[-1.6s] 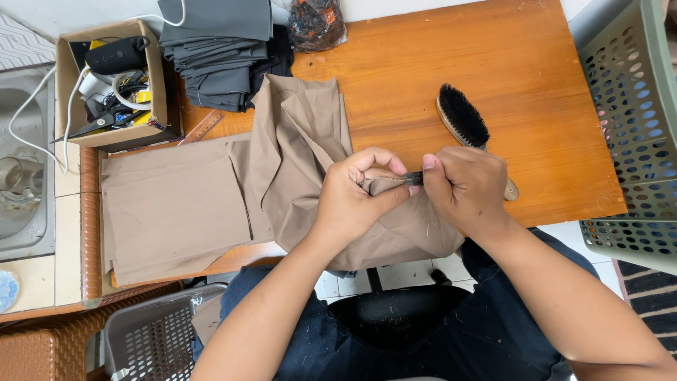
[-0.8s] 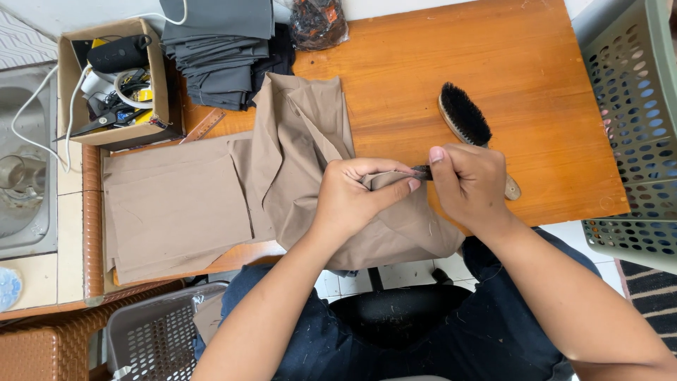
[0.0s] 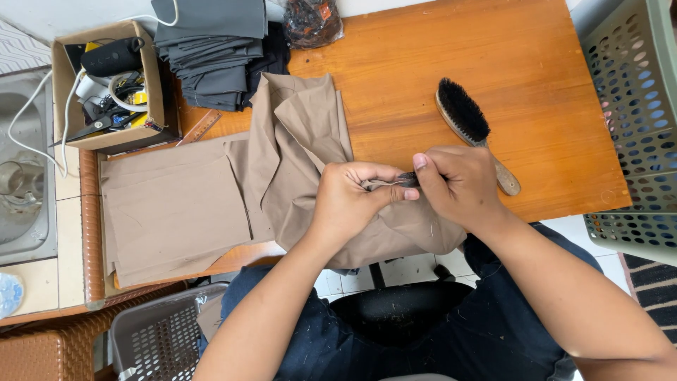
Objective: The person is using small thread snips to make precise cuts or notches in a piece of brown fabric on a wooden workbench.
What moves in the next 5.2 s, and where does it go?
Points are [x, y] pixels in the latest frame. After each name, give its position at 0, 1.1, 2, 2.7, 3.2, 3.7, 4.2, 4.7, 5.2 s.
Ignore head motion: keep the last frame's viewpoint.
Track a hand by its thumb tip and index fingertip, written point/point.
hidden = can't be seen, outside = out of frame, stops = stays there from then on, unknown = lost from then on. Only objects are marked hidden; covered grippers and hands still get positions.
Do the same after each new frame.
right hand: [422, 149]/[443, 191] [416, 150]/[442, 192] [413, 154]/[441, 194] [412, 153]/[437, 196] stops

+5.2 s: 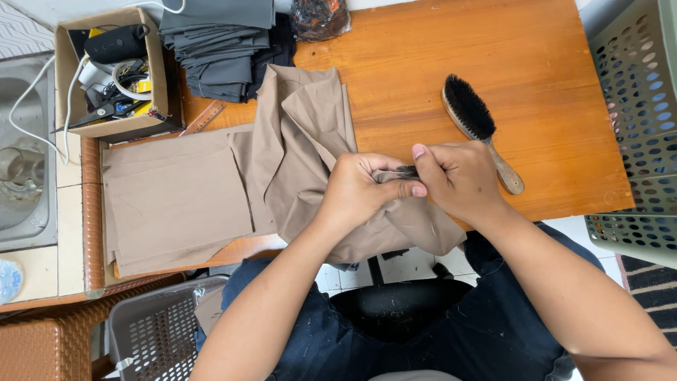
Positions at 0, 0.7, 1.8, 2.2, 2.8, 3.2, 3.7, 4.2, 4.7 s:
brown fabric piece: [313, 170] [314, 176] [404, 233] [381, 259] [386, 301] [385, 312] [383, 289] [379, 293] [384, 313]
small black thread snips: [408, 171] [439, 150] [542, 167] [504, 208] [494, 274] [468, 278] [473, 274] [467, 271] [471, 256]
left hand: [430, 194]/[416, 178] [431, 201]/[419, 182] [353, 153]/[355, 153] [373, 186]/[372, 176] [403, 236]/[390, 199] [417, 218]/[413, 253] [405, 191]/[395, 204] [390, 195]/[383, 221] [425, 279]/[394, 233]
right hand: [420, 141]/[441, 188] [449, 119]/[438, 171] [479, 189]/[531, 189] [454, 226]/[495, 230] [441, 289]/[485, 293] [422, 299]/[466, 299] [425, 298]/[471, 297] [423, 287]/[470, 292] [454, 281]/[456, 261]

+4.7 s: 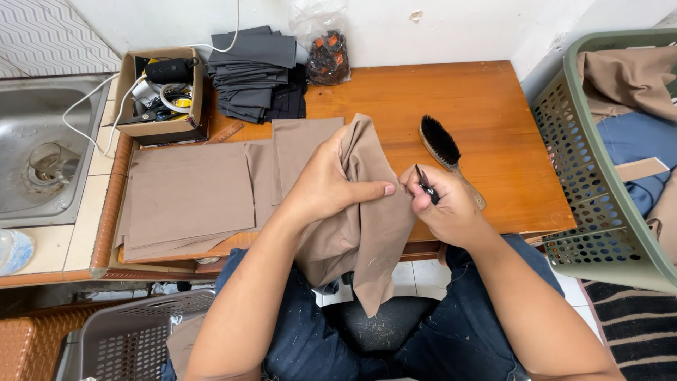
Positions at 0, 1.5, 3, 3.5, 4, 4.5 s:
small black thread snips: [427, 187] [402, 198] [402, 197] [398, 188] [405, 198] [403, 198]
left hand: [393, 188]/[373, 159] [383, 180]/[364, 151] [389, 182]/[370, 155] [390, 187]/[372, 146] [396, 191]/[375, 153] [395, 192]/[376, 156]
right hand: [414, 196]/[419, 202] [409, 178]/[389, 206] [407, 176]/[383, 205] [405, 171]/[381, 204] [415, 176]/[396, 192] [414, 178]/[403, 208]

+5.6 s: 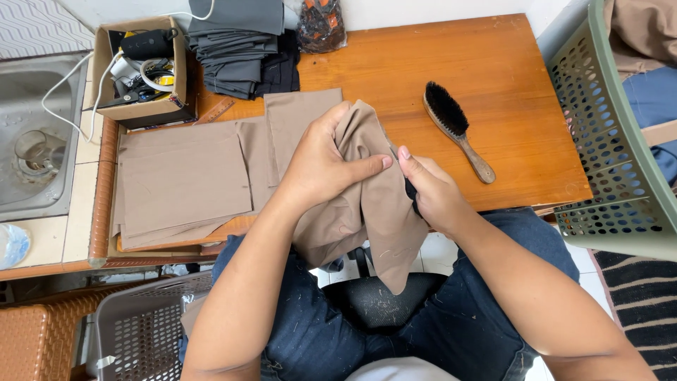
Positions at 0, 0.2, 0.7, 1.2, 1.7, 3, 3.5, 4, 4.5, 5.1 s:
small black thread snips: [408, 184] [405, 179] [409, 181] [406, 180] [405, 178] [404, 178] [408, 178] [410, 178] [408, 176] [408, 166]
left hand: [385, 164]/[366, 140] [386, 168]/[366, 142] [391, 169]/[377, 144] [391, 169]/[376, 141] [389, 169]/[372, 144] [391, 170]/[374, 144] [389, 154]/[368, 161] [395, 156]/[377, 165] [394, 157]/[383, 163] [389, 154]/[386, 153]
right hand: [402, 142]/[395, 191] [408, 145]/[392, 183] [415, 152]/[401, 180] [410, 147]/[392, 182] [410, 150]/[394, 188] [414, 153]/[397, 184] [416, 149]/[394, 180] [411, 148]/[385, 173] [412, 150]/[381, 176] [417, 136]/[401, 182]

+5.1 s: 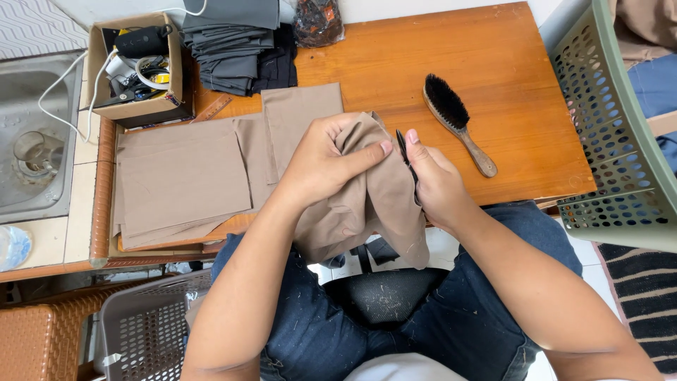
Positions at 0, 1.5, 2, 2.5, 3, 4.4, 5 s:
brown fabric piece: [366, 197] [368, 184] [374, 193] [377, 197] [379, 203] [380, 197] [379, 192]
small black thread snips: [407, 161] [454, 110] [441, 120] [437, 132] [405, 149] [430, 124] [426, 126]
left hand: [387, 149]/[384, 149] [339, 105]/[345, 105] [379, 160]/[353, 135] [387, 160]/[366, 141] [401, 159]/[384, 142] [393, 156]/[393, 145] [393, 148]/[392, 136]
right hand: [416, 130]/[400, 177] [460, 98]/[455, 145] [446, 106]/[445, 155] [445, 123]/[435, 162] [415, 139]/[427, 179] [442, 111]/[433, 161] [438, 114]/[435, 163]

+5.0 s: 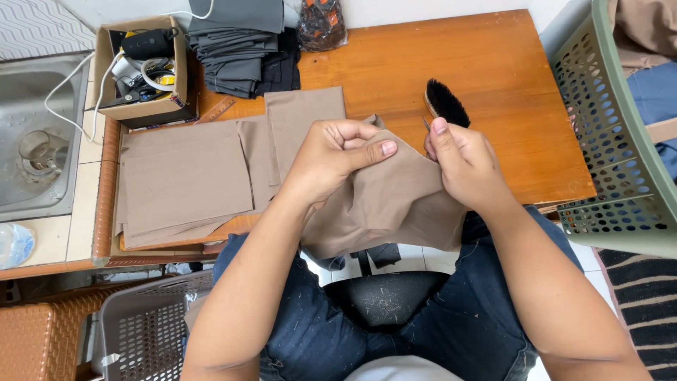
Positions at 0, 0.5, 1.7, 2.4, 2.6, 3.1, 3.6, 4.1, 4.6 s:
brown fabric piece: [382, 193] [376, 197] [372, 200] stops
small black thread snips: [428, 128] [415, 159] [407, 169] [409, 171] [407, 170] [405, 168] [409, 170] [404, 171] [402, 171]
left hand: [396, 149]/[395, 138] [401, 154]/[399, 139] [394, 158]/[391, 148] [393, 158]/[390, 149] [393, 159]/[389, 150] [396, 159]/[392, 150] [400, 169]/[398, 158] [397, 171]/[394, 160] [396, 172]/[393, 163]
right hand: [441, 117]/[437, 165] [417, 139]/[420, 186] [410, 144]/[416, 196] [408, 138]/[413, 191] [406, 140]/[415, 193] [405, 137]/[411, 192] [405, 145]/[413, 193] [403, 144]/[405, 196] [402, 147]/[403, 196]

